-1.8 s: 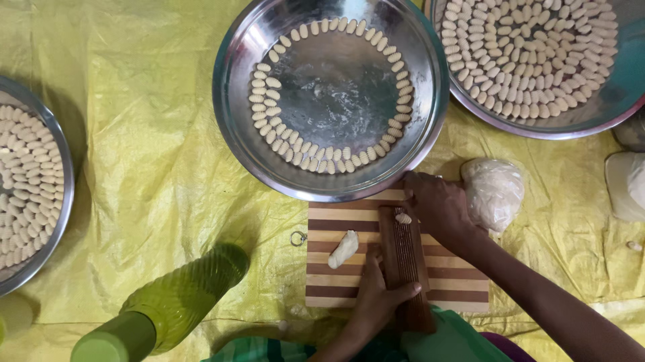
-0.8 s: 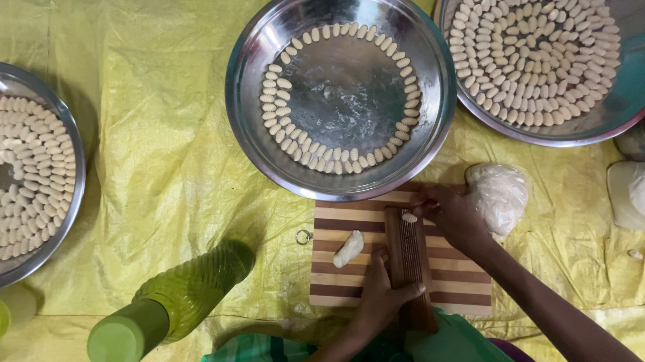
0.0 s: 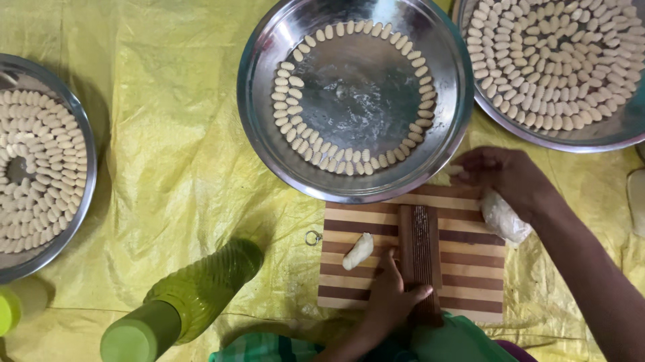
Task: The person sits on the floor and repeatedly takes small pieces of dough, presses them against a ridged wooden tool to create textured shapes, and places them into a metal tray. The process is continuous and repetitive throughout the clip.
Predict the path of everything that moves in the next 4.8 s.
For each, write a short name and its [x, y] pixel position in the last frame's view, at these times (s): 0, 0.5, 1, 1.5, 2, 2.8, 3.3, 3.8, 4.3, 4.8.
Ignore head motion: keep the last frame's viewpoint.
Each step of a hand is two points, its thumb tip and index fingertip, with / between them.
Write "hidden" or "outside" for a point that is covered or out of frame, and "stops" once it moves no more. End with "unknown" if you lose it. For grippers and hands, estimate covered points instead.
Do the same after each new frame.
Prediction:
ridged wooden tool: [420, 257] [423, 256] [423, 255] [424, 254] [423, 256] [420, 258] [422, 260] [411, 240] [401, 248] [403, 266]
elongated lump of dough: [359, 251] [359, 251] [359, 251] [361, 254] [354, 226] [365, 227] [358, 227] [355, 234] stops
small dough piece: [455, 170] [379, 149] [378, 151] stops
small dough piece: hidden hidden hidden hidden hidden [386, 232] [482, 233] [512, 238] [524, 272] [542, 299]
left hand: [428, 289]/[392, 248] [427, 290]/[392, 249] [427, 290]/[393, 248] [430, 288]/[399, 254] [428, 282]/[394, 246] [369, 230]/[374, 224] [412, 256]/[398, 225] [417, 278]/[394, 236] [418, 278]/[384, 253] [416, 287]/[398, 269]
right hand: [464, 174]/[457, 164] [383, 151]/[377, 143] [377, 148]/[381, 142] [384, 256]/[365, 242] [382, 237]/[367, 225] [392, 238]/[389, 231] [490, 240]/[484, 225] [518, 237]/[507, 236] [538, 275]/[532, 263] [551, 300]/[549, 290]

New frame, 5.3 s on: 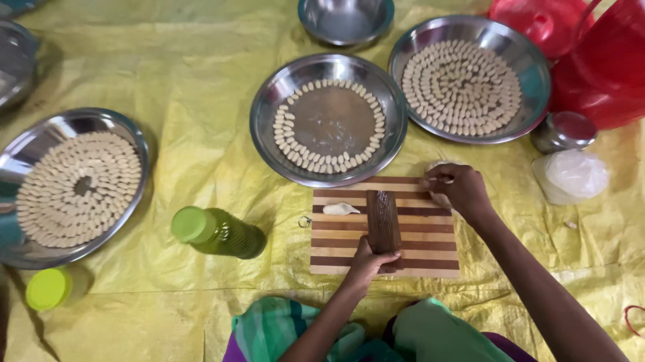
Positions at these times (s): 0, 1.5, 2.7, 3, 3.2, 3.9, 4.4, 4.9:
ridged wooden tool: [384, 229] [390, 222] [388, 219] [388, 223] [394, 226] [393, 206] stops
elongated lump of dough: [340, 209] [340, 209] [340, 209] [340, 209] [340, 209] [340, 209] [352, 208] [372, 219]
small dough piece: [428, 179] [388, 194] [385, 176] [395, 159] [374, 139] [358, 146] [357, 137] [357, 137]
left hand: [397, 252]/[382, 238] [404, 247]/[387, 237] [401, 245]/[385, 234] [403, 251]/[383, 240] [404, 257]/[377, 243] [364, 217]/[366, 214] [359, 217]/[350, 198] [380, 214]/[375, 201]
right hand: [429, 184]/[430, 179] [391, 217]/[394, 203] [392, 193]/[392, 188] [400, 175]/[402, 173] [385, 157]/[385, 153] [369, 158]/[363, 158] [384, 146]/[385, 144] [387, 217]/[377, 198]

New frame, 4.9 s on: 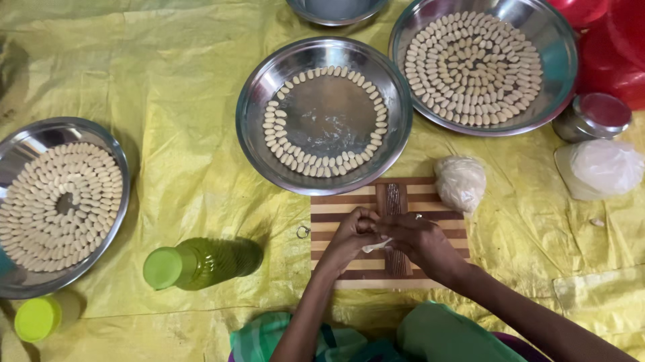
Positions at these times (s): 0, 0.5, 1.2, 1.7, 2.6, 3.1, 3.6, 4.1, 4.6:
ridged wooden tool: [394, 229] [394, 229] [394, 229] [394, 229] [399, 211] [407, 234] stops
elongated lump of dough: [373, 245] [381, 252] [345, 238] [343, 220] stops
small dough piece: hidden [395, 255] [454, 202] [449, 200] [455, 203] [436, 205] [439, 198] [429, 208] [427, 207]
left hand: [382, 237]/[376, 221] [392, 253]/[396, 236] [357, 236]/[357, 228] [345, 213]/[336, 195] [401, 250]/[394, 226] [430, 261]/[396, 238] [427, 262]/[401, 242] stops
right hand: [390, 248]/[378, 227] [404, 258]/[398, 251] [455, 209]/[449, 202] [448, 203]/[443, 205] [457, 207]/[451, 196] [443, 206]/[439, 205] [439, 196]/[434, 192] [434, 206]/[433, 200] [431, 207]/[426, 204]

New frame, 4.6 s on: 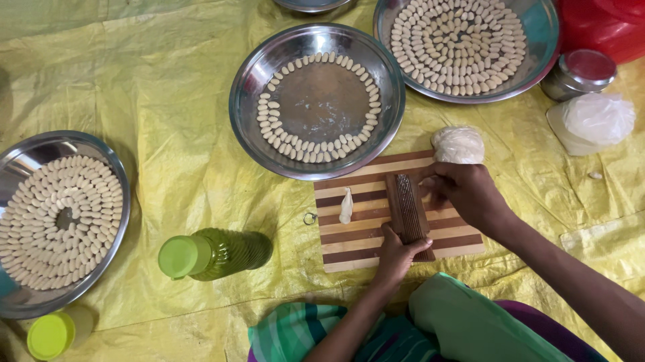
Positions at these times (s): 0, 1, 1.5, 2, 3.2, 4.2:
small dough piece: [425, 182] [424, 190] [431, 189] [424, 195] [421, 190] [403, 218]
left hand: [428, 237]/[402, 225] [432, 238]/[402, 224] [431, 238]/[403, 225] [431, 240]/[402, 227] [423, 246]/[405, 237] [425, 245]/[408, 245]
right hand: [429, 181]/[424, 180] [428, 194]/[427, 195] [428, 193]/[425, 186] [428, 192]/[426, 191] [422, 190]/[417, 187] [400, 219]/[402, 210]

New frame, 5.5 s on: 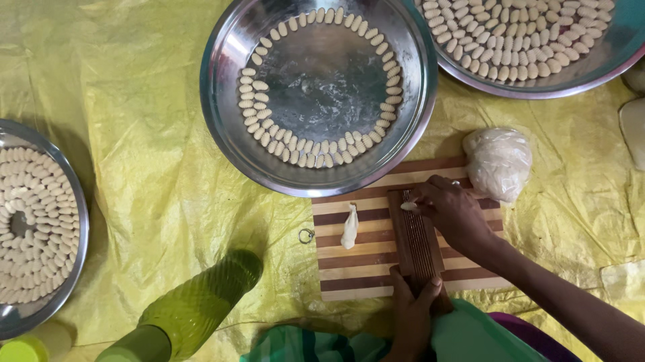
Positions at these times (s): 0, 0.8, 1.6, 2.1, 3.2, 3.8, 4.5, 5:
ridged wooden tool: [417, 244] [416, 244] [415, 236] [432, 233] stops
elongated lump of dough: [350, 227] [350, 227] [350, 227] [350, 227] [350, 227] [371, 211] [406, 272] [356, 233]
small dough piece: [409, 206] [405, 199] [401, 157] [369, 133] [360, 135] [366, 129] stops
small dough piece: hidden hidden hidden hidden hidden hidden [422, 262] [460, 251]
left hand: [436, 276]/[417, 265] [437, 277]/[416, 267] [439, 289]/[400, 264] [416, 258]/[382, 241] [410, 253]/[387, 237] [381, 217]/[371, 209] [420, 256]/[426, 247] [363, 225]/[362, 207]
right hand: [415, 209]/[416, 200] [414, 199]/[415, 191] [413, 150]/[412, 149] [372, 126]/[366, 128] [366, 130]/[365, 131] [404, 184]/[400, 181] [427, 264]/[420, 253] [461, 258]/[457, 242]

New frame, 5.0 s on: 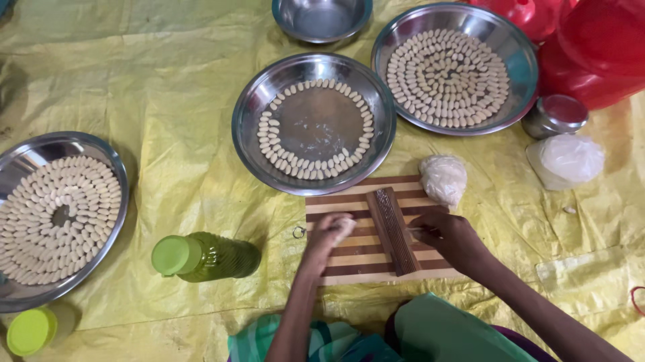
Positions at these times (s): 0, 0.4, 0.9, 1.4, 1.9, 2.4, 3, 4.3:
elongated lump of dough: [343, 227] [377, 252] [347, 225] [341, 220] [347, 228] [346, 225] stops
small dough piece: [414, 230] [392, 244] [426, 205] [425, 216] [428, 212] [430, 211] [429, 210] [425, 218]
left hand: [348, 226]/[348, 217] [388, 246]/[388, 228] [355, 229]/[351, 214] [348, 213]/[345, 205] [346, 211]/[346, 200] [342, 209]/[342, 197] [341, 209]/[342, 201] [398, 248]/[395, 234]
right hand: [415, 236]/[412, 225] [397, 252]/[388, 238] [430, 210]/[428, 201] [429, 215]/[428, 217] [432, 207]/[427, 205] [432, 210]/[429, 206] [432, 208]/[430, 206] [433, 216]/[421, 208]

